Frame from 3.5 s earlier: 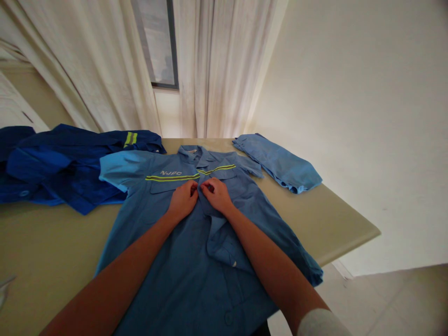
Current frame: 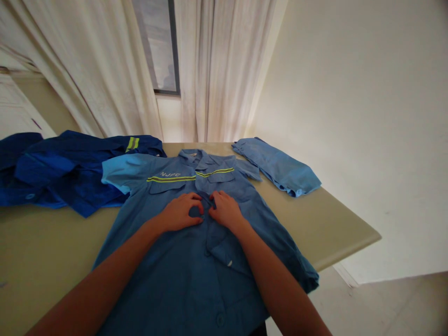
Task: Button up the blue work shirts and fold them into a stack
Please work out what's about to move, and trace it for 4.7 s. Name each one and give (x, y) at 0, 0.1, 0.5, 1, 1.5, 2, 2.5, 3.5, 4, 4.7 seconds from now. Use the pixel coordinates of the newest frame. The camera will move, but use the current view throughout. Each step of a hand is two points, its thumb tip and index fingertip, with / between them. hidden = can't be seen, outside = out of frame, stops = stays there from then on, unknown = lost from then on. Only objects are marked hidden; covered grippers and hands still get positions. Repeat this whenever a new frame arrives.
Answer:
left hand: (200, 220)/(202, 214) (201, 218)/(202, 214) (203, 216)/(205, 217) (202, 216)/(204, 216) (202, 213)/(204, 214) (202, 212)/(205, 213) (202, 212)/(205, 212) (203, 210)/(199, 208) stops
right hand: (213, 208)/(210, 200) (214, 207)/(211, 200) (210, 203)/(209, 198) (215, 209)/(211, 207) (198, 222)/(201, 209) (212, 209)/(208, 205) (206, 210)/(207, 209) (206, 213)/(204, 212) (202, 215)/(201, 212) (205, 218)/(202, 215)

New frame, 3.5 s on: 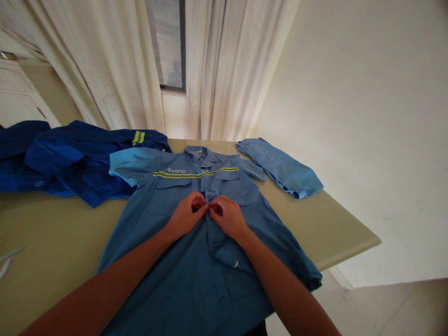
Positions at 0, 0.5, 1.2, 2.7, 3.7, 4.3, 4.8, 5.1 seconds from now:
light blue work shirt with yellow chest stripes: (208, 225) (208, 225) (206, 225) (210, 240) (209, 231) (210, 233) stops
left hand: (208, 206)/(204, 204) (206, 206)/(202, 202) (206, 207)/(202, 202) (212, 248)/(215, 244) (213, 239)/(217, 243) (215, 240)/(219, 238) (213, 239)/(214, 237) (210, 240)/(208, 234)
right hand: (211, 210)/(209, 208) (208, 211)/(207, 208) (210, 215)/(207, 211) (236, 241)/(233, 239) (222, 237)/(217, 231) (222, 237)/(217, 234) (218, 241)/(212, 236) (218, 238)/(211, 246)

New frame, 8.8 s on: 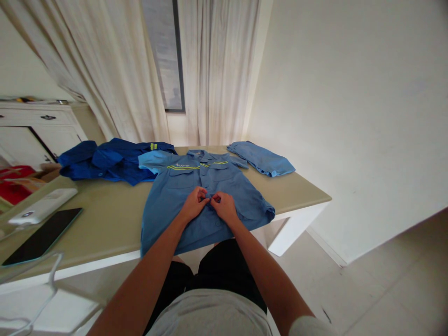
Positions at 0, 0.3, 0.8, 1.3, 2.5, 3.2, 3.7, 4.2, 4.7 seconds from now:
left hand: (208, 200)/(206, 193) (207, 202)/(209, 195) (207, 200)/(211, 197) (208, 199)/(210, 200) (209, 198)/(211, 198) (207, 197)/(209, 198) (209, 197)/(206, 201) (199, 235)/(204, 219) (202, 209)/(200, 212)
right hand: (211, 199)/(210, 200) (212, 199)/(211, 199) (212, 197)/(211, 198) (212, 196)/(210, 199) (214, 197)/(211, 197) (212, 199)/(210, 197) (218, 193)/(216, 195) (230, 228)/(221, 223) (214, 243)/(219, 241)

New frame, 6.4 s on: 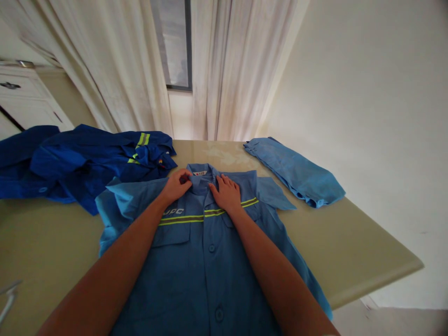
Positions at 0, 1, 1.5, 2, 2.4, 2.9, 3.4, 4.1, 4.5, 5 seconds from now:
left hand: (191, 180)/(193, 178) (192, 179)/(197, 176) (189, 177)/(193, 171) (193, 177)/(194, 170) (197, 174)/(199, 167) (196, 174)/(199, 170) (190, 170)/(193, 167) (183, 165)/(185, 166) (200, 174)/(199, 170) (205, 179)/(204, 177)
right hand: (210, 183)/(216, 176) (215, 185)/(217, 175) (217, 184)/(214, 178) (213, 181)/(212, 180) (210, 177)/(210, 177) (208, 175)/(206, 175) (206, 169)/(207, 168) (205, 184)/(206, 182) (211, 178)/(208, 179) (212, 180)/(209, 175)

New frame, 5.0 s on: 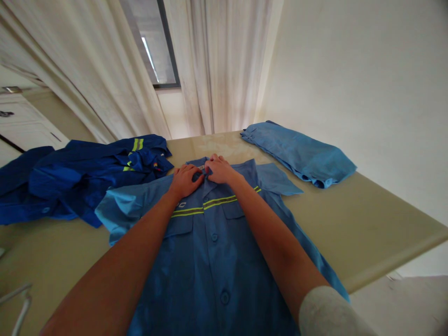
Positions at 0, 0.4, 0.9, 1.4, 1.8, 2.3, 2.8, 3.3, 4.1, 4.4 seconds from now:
light blue work shirt with yellow chest stripes: (213, 239) (213, 239) (212, 235) (212, 242) (212, 243) (212, 244) stops
left hand: (203, 176)/(202, 174) (198, 168)/(194, 162) (195, 167)/(193, 158) (129, 203)/(120, 206) (109, 191)/(92, 196) (149, 200)/(149, 196) (123, 254)/(127, 236) (109, 251)/(123, 244) (115, 250)/(120, 245) (111, 251)/(128, 244)
right hand: (210, 176)/(207, 171) (212, 168)/(212, 160) (212, 167)/(214, 159) (212, 168)/(214, 160) (212, 168)/(213, 161) (212, 168)/(214, 161) (212, 168)/(214, 161) (212, 165)/(214, 158) (151, 183)/(156, 184) (181, 170)/(177, 166)

